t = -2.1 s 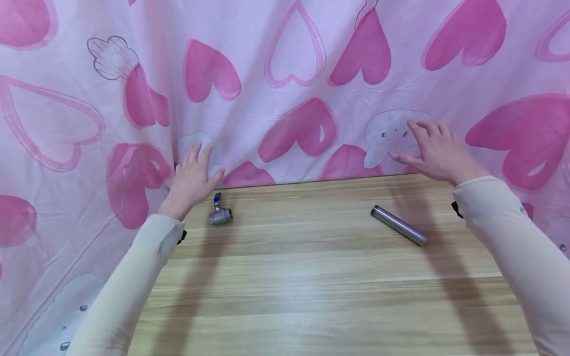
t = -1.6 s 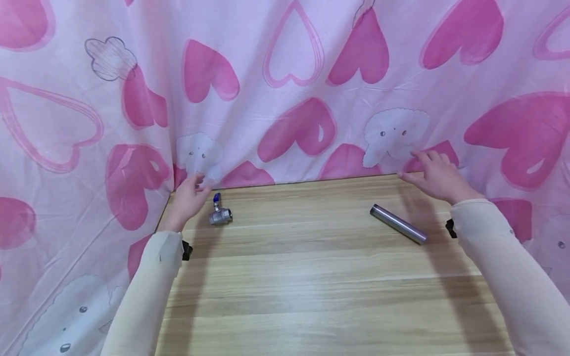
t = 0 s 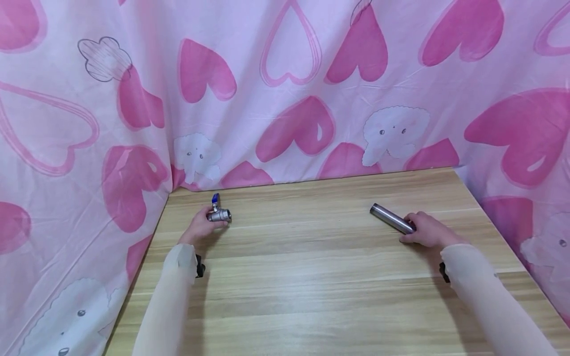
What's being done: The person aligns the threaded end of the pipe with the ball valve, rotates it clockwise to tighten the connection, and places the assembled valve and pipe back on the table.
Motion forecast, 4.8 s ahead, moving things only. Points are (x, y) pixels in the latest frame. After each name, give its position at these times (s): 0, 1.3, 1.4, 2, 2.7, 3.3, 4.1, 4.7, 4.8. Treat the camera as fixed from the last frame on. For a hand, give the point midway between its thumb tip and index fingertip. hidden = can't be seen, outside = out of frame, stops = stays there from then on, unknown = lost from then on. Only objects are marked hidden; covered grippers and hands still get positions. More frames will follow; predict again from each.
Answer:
steel ball valve with blue handle: (219, 214) (218, 216) (219, 216) (225, 210) (234, 204) (247, 202) (259, 205) (266, 206) (267, 206)
threaded steel pipe: (396, 222) (394, 219) (394, 219) (383, 209) (370, 202) (359, 200) (335, 205) (324, 207) (324, 207)
left hand: (220, 216) (224, 220) (224, 219) (231, 213) (243, 203) (257, 201) (270, 207) (276, 209) (277, 209)
right hand: (405, 232) (405, 226) (404, 226) (395, 217) (380, 209) (369, 207) (347, 210) (337, 211) (337, 211)

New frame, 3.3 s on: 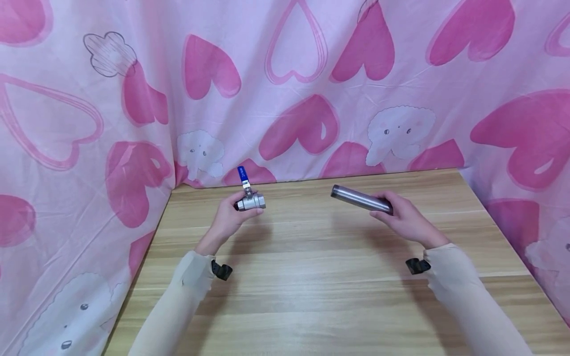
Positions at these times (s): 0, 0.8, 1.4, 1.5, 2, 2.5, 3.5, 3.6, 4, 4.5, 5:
steel ball valve with blue handle: (250, 200) (263, 203) (270, 205) (270, 205) (273, 206) stops
threaded steel pipe: (362, 200) (339, 205) (328, 207) stops
left hand: (260, 200) (273, 205) (279, 207) (280, 207) (284, 209) stops
right hand: (372, 207) (351, 210) (340, 211) (340, 211) (338, 212) (337, 212) (338, 213) (338, 214) (340, 211) stops

